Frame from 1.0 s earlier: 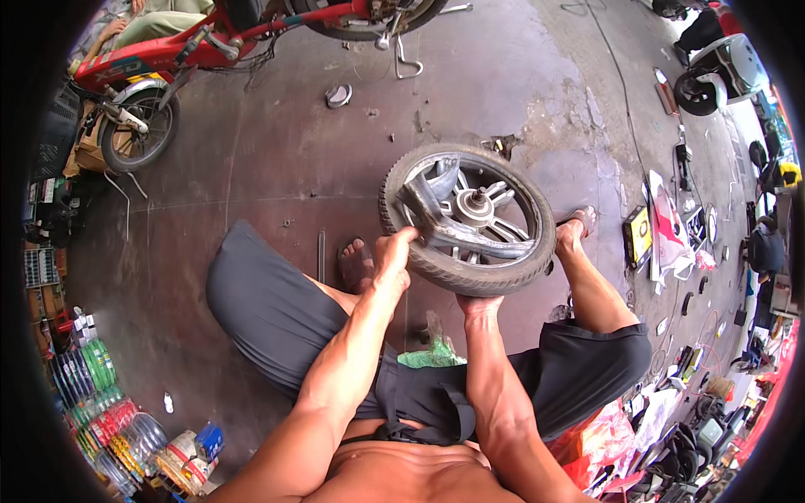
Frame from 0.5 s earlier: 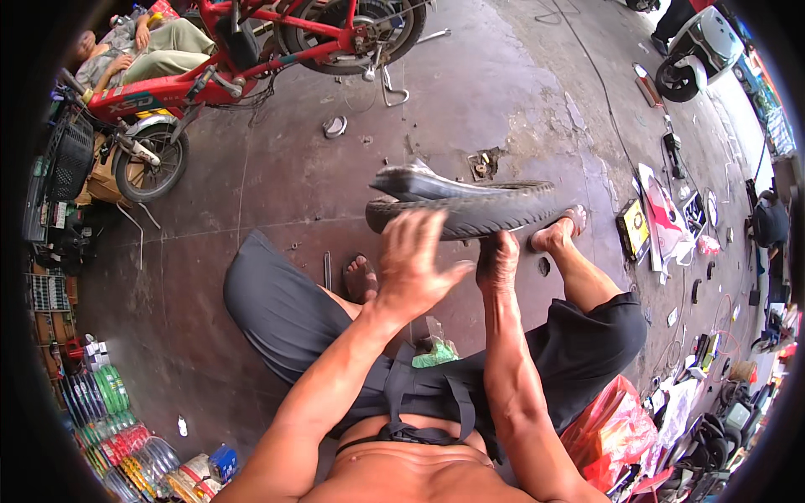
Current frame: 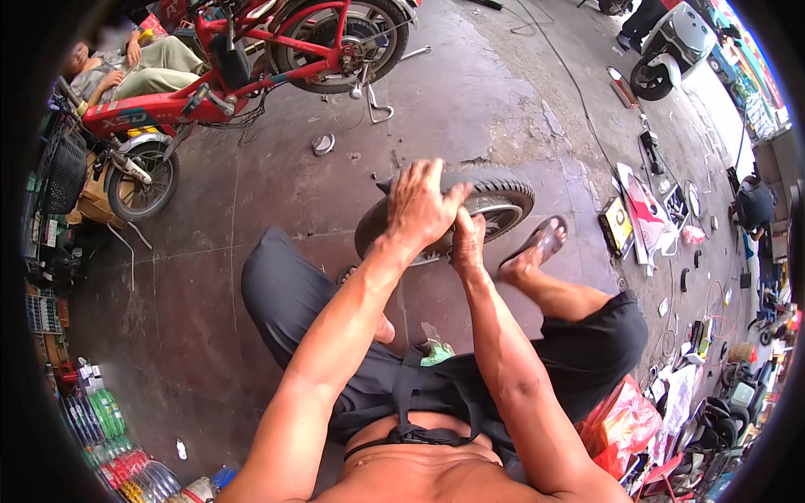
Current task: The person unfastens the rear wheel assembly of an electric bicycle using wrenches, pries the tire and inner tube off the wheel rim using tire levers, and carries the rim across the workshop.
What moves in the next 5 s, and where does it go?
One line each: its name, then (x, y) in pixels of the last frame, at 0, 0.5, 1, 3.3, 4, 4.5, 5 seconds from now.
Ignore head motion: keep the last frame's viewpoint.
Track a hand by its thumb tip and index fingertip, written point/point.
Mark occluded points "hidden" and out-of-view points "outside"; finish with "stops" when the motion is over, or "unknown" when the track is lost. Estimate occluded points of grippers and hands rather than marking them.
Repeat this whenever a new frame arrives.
black rubber tire with inner tube: (444, 216) (433, 176) (439, 169) (321, 181) (376, 121) stops
silver spoked wheel rim: (453, 226) (444, 182) (447, 158) (549, 224) (590, 162) (653, 91) hidden
left hand: (468, 178)/(439, 157) (420, 101)/(408, 118) (420, 93)/(412, 111) (329, 150)/(313, 125) (295, 291)/(290, 279) (615, 75)/(605, 50) unknown
right hand: (454, 199)/(443, 200) (419, 154)/(414, 162) (419, 134)/(417, 147) (611, 193)/(590, 200) (647, 154)/(629, 148) (667, 99)/(653, 95) unknown

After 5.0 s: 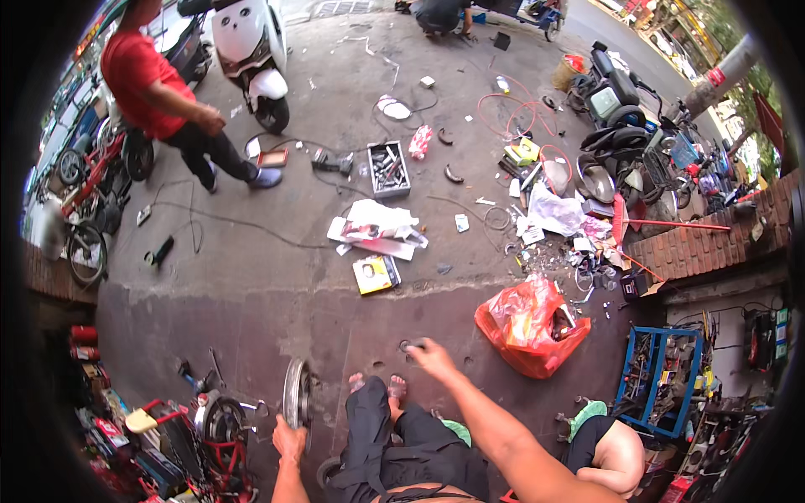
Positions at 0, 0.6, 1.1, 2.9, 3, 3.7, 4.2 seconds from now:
silver spoked wheel rim: (297, 400) (357, 248) (473, 67) outside outside outside outside
left hand: (298, 439)/(284, 433) (354, 251)/(336, 245) (473, 73)/(462, 70) outside outside outside outside
right hand: (438, 352)/(445, 352) (566, 314)/(564, 319) (588, 76)/(586, 80) outside outside outside outside

